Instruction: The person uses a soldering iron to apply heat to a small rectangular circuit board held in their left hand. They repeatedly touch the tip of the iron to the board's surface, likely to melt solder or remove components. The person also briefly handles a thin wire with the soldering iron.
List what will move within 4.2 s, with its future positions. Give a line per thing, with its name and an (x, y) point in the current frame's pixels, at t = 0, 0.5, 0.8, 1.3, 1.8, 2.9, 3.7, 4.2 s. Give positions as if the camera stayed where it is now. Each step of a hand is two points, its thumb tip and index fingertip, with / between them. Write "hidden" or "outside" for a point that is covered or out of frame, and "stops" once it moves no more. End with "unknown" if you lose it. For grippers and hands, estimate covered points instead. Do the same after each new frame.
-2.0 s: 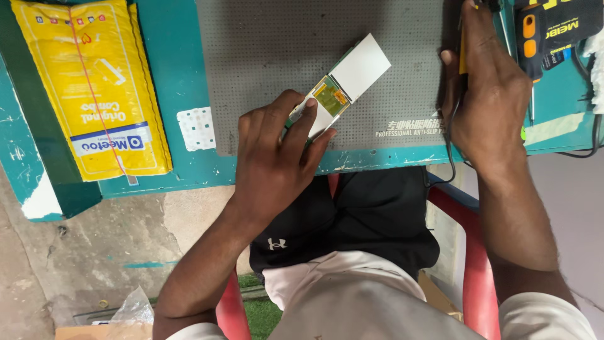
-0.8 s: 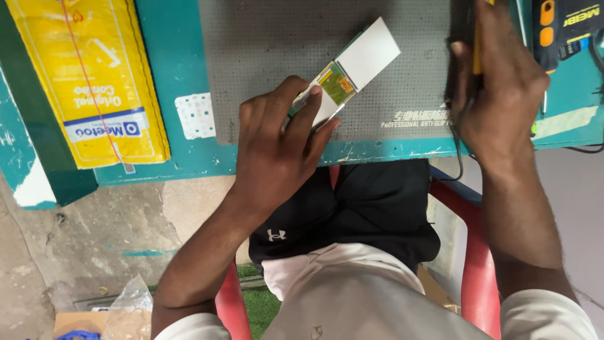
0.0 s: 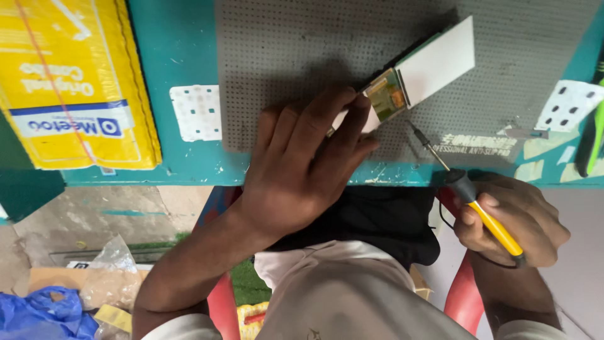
yellow-handled soldering iron: (461, 185) (453, 181) stops
right hand: (465, 207)/(489, 196) (454, 204)/(473, 190) (451, 204)/(473, 188) (451, 203)/(471, 185) (451, 205)/(475, 189) stops

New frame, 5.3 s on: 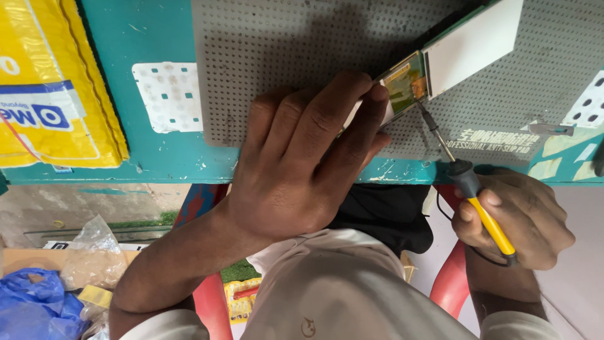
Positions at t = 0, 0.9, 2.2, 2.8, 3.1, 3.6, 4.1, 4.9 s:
circuit board with white flipped-open display: (405, 83) (403, 84) (417, 105) (418, 95) (418, 93) (417, 90) stops
yellow-handled soldering iron: (462, 175) (457, 170) outside outside outside outside outside outside
left hand: (376, 140)/(375, 93) (374, 138)/(371, 91) (391, 163)/(386, 118) (391, 157)/(384, 109) (391, 154)/(384, 105) stops
right hand: (464, 199)/(486, 186) (462, 196)/(484, 183) outside outside outside outside outside outside

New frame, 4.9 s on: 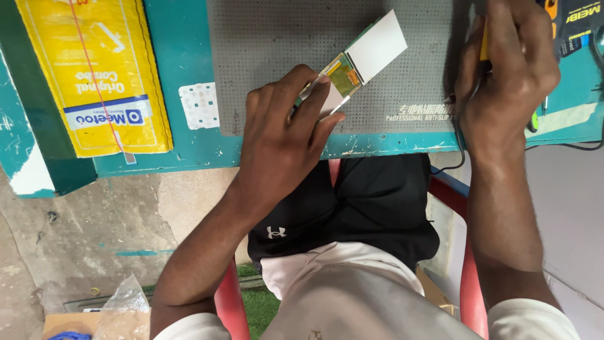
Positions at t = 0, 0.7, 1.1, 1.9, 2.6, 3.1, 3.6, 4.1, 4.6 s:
yellow-handled soldering iron: (484, 13) (430, 139) (413, 144) (407, 147) stops
right hand: (486, 46)/outside (445, 172)/(453, 148) (427, 168)/(434, 149) (418, 164)/(425, 152) stops

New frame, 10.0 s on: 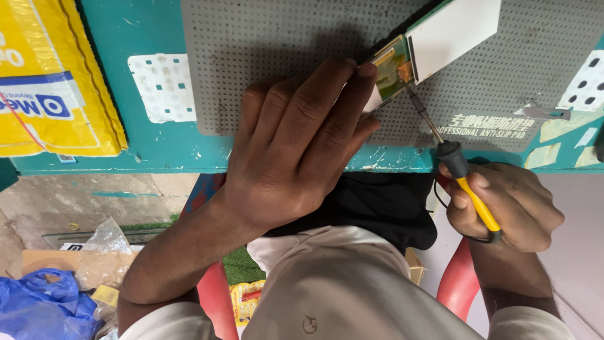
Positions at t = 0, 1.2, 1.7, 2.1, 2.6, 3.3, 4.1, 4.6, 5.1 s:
right hand: (462, 181)/(476, 170) (460, 183)/(474, 169) (457, 181)/(472, 167) (453, 182)/(470, 167) (451, 184)/(468, 167) (451, 183)/(468, 167) (449, 182)/(462, 172) (454, 179)/(469, 167) (456, 178)/(471, 166)

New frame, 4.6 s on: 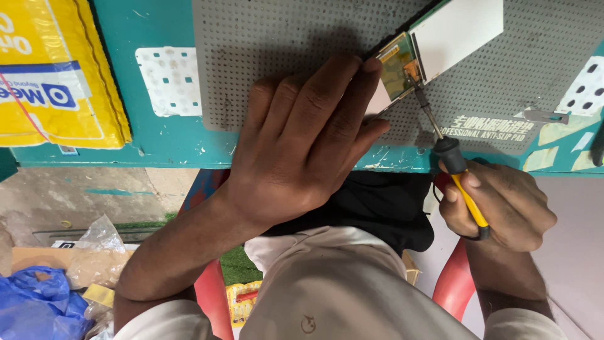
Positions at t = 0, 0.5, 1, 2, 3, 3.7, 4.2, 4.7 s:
circuit board with white flipped-open display: (399, 65) (398, 65) (399, 68) (396, 69) (353, 71) (375, 1) stops
yellow-handled soldering iron: (448, 152) (447, 152) (513, 157) (580, 138) (450, 154) (390, 180) (387, 175) (390, 175)
small metal blade: (546, 117) (546, 117) (546, 117) (546, 117) (546, 117) (546, 117) (546, 117) (562, 109)
left hand: (376, 125)/(366, 68) (367, 126)/(362, 68) (369, 125)/(363, 70) (370, 128)/(356, 74) (366, 156)/(329, 129) (381, 216)/(385, 185) (378, 203)/(388, 178) (380, 207)/(385, 180)
right hand: (453, 181)/(468, 169) (455, 180)/(470, 168) (560, 195)/(544, 173) outside/(572, 172) (424, 206)/(419, 180) (380, 241)/(365, 224) outside (597, 149)/outside

